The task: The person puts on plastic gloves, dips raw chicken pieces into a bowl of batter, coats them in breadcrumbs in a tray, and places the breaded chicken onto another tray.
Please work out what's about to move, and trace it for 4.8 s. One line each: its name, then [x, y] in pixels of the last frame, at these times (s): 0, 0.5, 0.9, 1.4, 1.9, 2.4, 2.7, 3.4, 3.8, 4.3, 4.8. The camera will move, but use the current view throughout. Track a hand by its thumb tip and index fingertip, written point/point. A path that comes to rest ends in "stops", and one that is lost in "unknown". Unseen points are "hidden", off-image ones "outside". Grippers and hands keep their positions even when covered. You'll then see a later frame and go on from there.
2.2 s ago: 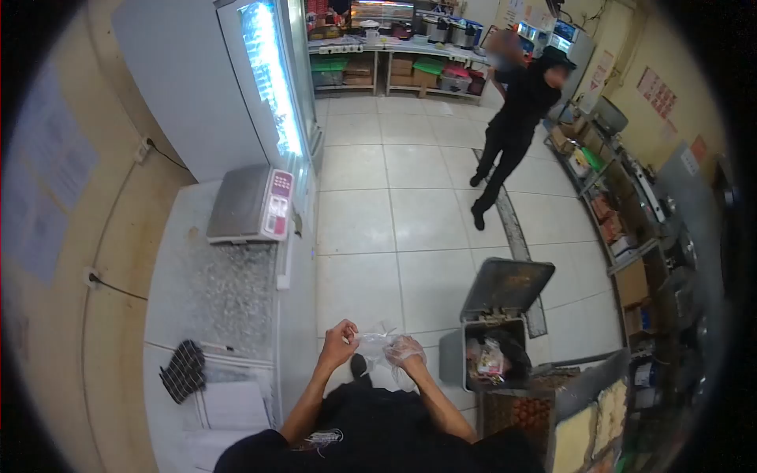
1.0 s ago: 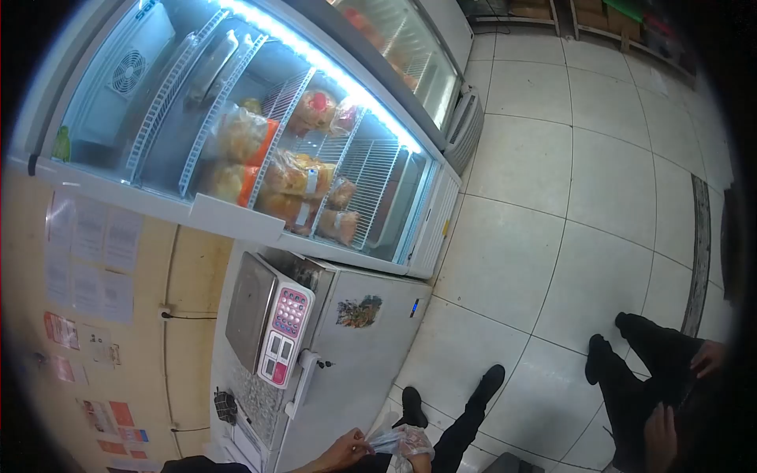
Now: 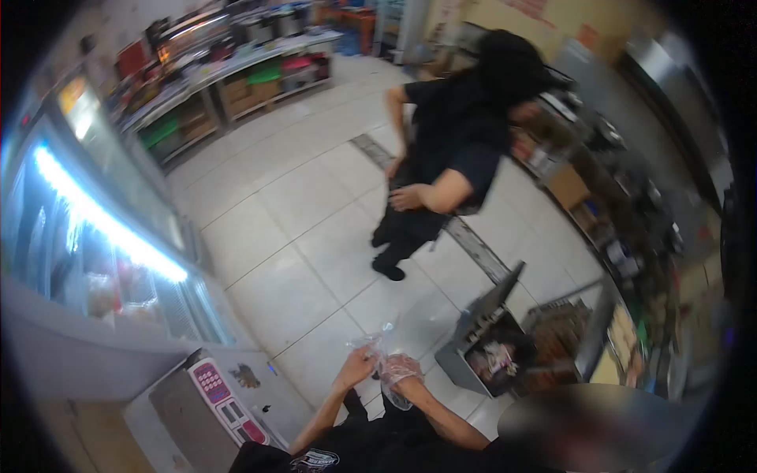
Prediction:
left hand: [381, 354]/[379, 339] [517, 408]/[518, 405] [602, 443]/[600, 437] [632, 432]/[635, 426] [663, 370]/[661, 359] [591, 353]/[593, 343] [600, 362]/[592, 357] [623, 363]/[623, 358] [637, 373]/[638, 369] [647, 370]/[644, 368] [644, 388]/[646, 382]
right hand: [388, 373]/[391, 371] [503, 435]/[498, 441] [568, 470]/[564, 470] [594, 463]/[592, 463] [626, 405]/[624, 407] [614, 416]/[610, 418] [612, 414]/[610, 414] [634, 408]/[634, 406] [643, 387]/[642, 386] [641, 377]/[640, 377] [637, 383]/[637, 380]

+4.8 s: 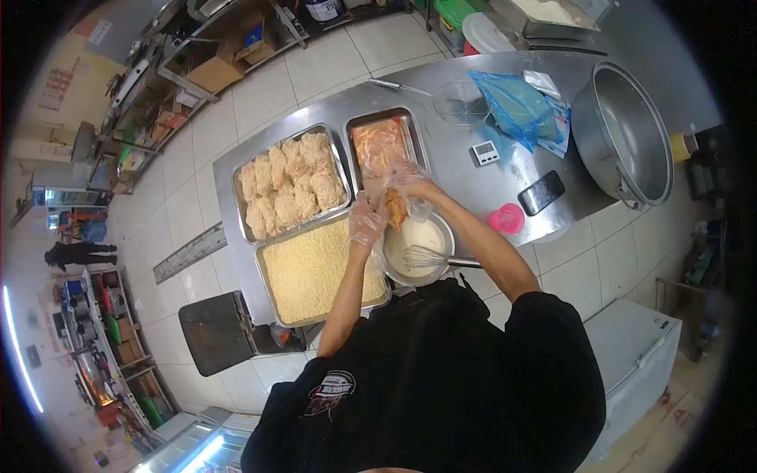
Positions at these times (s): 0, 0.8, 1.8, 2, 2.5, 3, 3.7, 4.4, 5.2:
chicken fillet: hidden hidden hidden [380, 218] [433, 436] [454, 451] [428, 266] [406, 241] [398, 266]
left hand: [389, 204]/[376, 192] [370, 224]/[364, 214] [370, 244]/[360, 234] [375, 232]/[358, 212] [350, 410]/[371, 388] [347, 434]/[365, 426] [400, 286]/[398, 275] [384, 248]/[383, 244] [269, 319]/[264, 305]
right hand: [389, 184]/[388, 176] [381, 217]/[382, 212] [379, 218]/[379, 210] [383, 216]/[383, 201] [474, 383]/[515, 357] [481, 428]/[514, 400] [442, 256]/[452, 230] [422, 236]/[426, 232] [405, 257]/[405, 251]

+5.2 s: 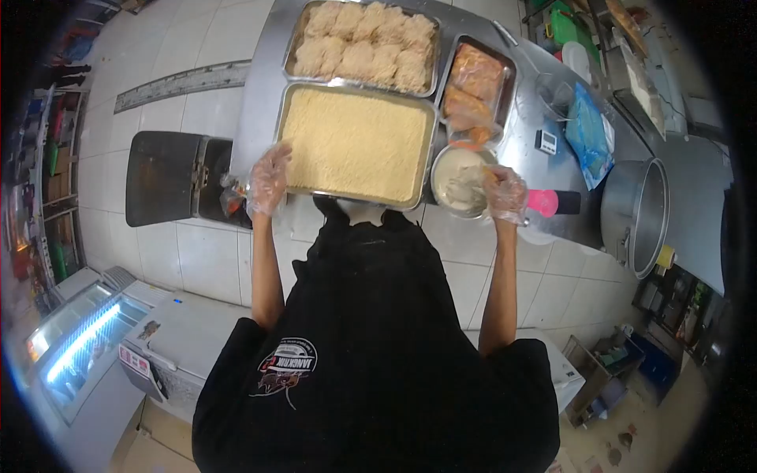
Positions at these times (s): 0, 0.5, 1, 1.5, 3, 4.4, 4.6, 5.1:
chicken fillet: [475, 180] [465, 187] [465, 183] [479, 182] hidden hidden [348, 135] hidden
left hand: [283, 165]/[286, 146] [262, 165]/[266, 150] [321, 162]/[328, 135] [342, 159]/[357, 135] [329, 157]/[330, 146] [310, 159]/[311, 141] [314, 153]/[310, 123] [323, 159]/[314, 127]
right hand: [488, 176]/[492, 171] [475, 182]/[482, 179] [486, 175]/[494, 171] [505, 171]/[509, 167] [364, 165]/[374, 154] [344, 164]/[358, 151] [367, 151]/[379, 139] [355, 132]/[369, 112]

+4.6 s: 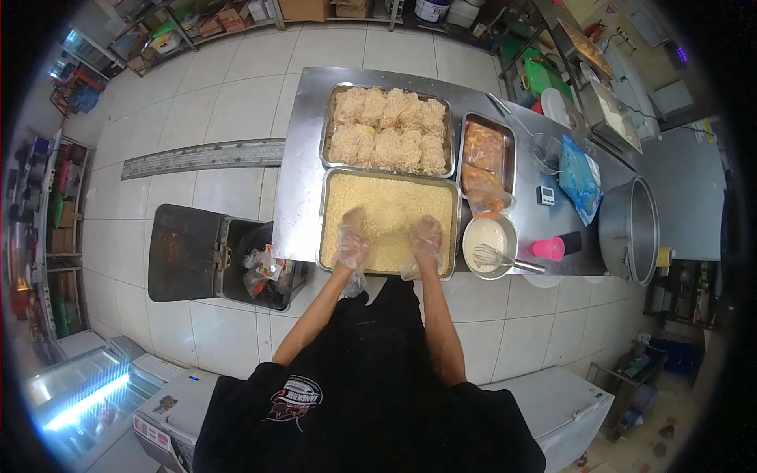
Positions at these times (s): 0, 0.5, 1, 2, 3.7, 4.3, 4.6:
chicken fillet: [386, 218] hidden hidden hidden [429, 150] stops
left hand: [364, 237]/[359, 209] [373, 242]/[363, 213] [373, 236]/[365, 220] [398, 220]/[405, 197] [336, 260]/[355, 224] [464, 241]/[465, 204] [522, 240]/[519, 225]
right hand: [405, 232]/[415, 219] [404, 217]/[415, 198] [397, 242]/[407, 228] [433, 202]/[438, 196] [496, 215]/[502, 217] [511, 206]/[512, 202] [541, 233]/[537, 223]

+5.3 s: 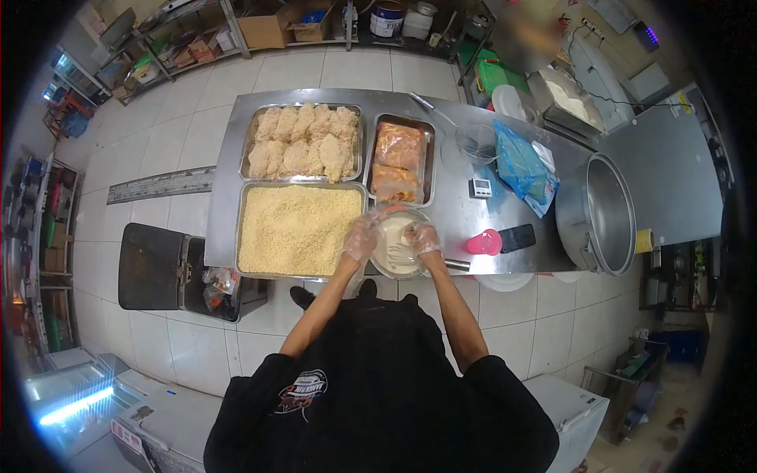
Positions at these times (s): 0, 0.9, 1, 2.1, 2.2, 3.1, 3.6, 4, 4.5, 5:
chicken fillet: [402, 236] [395, 241] [387, 241] hidden hidden hidden hidden hidden hidden hidden
left hand: [375, 228]/[375, 216] [292, 252]/[293, 231] [286, 251]/[286, 231] [283, 242]/[281, 227] [284, 237]/[279, 216] [274, 244]/[266, 232] [301, 258]/[304, 235] [298, 229]/[302, 208] [265, 245]/[261, 215] [225, 253]/[216, 222]
right hand: [410, 232]/[413, 231] [415, 223]/[423, 219] [403, 220]/[411, 215] [310, 238]/[322, 230] [304, 229]/[322, 221] [310, 257]/[317, 243] [324, 242]/[332, 234] [331, 226]/[332, 219] [305, 225]/[326, 214] [327, 221]/[333, 216]

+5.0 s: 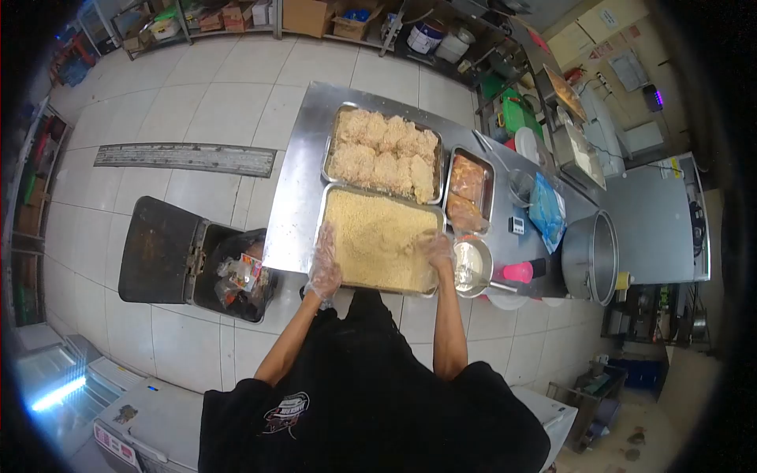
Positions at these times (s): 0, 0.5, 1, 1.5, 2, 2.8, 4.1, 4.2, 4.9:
chicken fillet: hidden hidden hidden hidden hidden [403, 246] [405, 178] stops
left hand: [335, 263]/[332, 228] [375, 268]/[374, 249] [407, 260]/[416, 234] [362, 262]/[367, 236] [356, 256]/[353, 243] [385, 251]/[392, 229] [340, 265]/[340, 223] [346, 262]/[337, 226] [395, 279]/[389, 243]
right hand: [424, 241]/[427, 237] [408, 271]/[416, 265] [420, 255]/[434, 252] [406, 240]/[414, 225] [397, 269]/[405, 259] [420, 245]/[426, 244] [403, 192]/[411, 193] [405, 208]/[414, 208] [470, 219]/[472, 214]

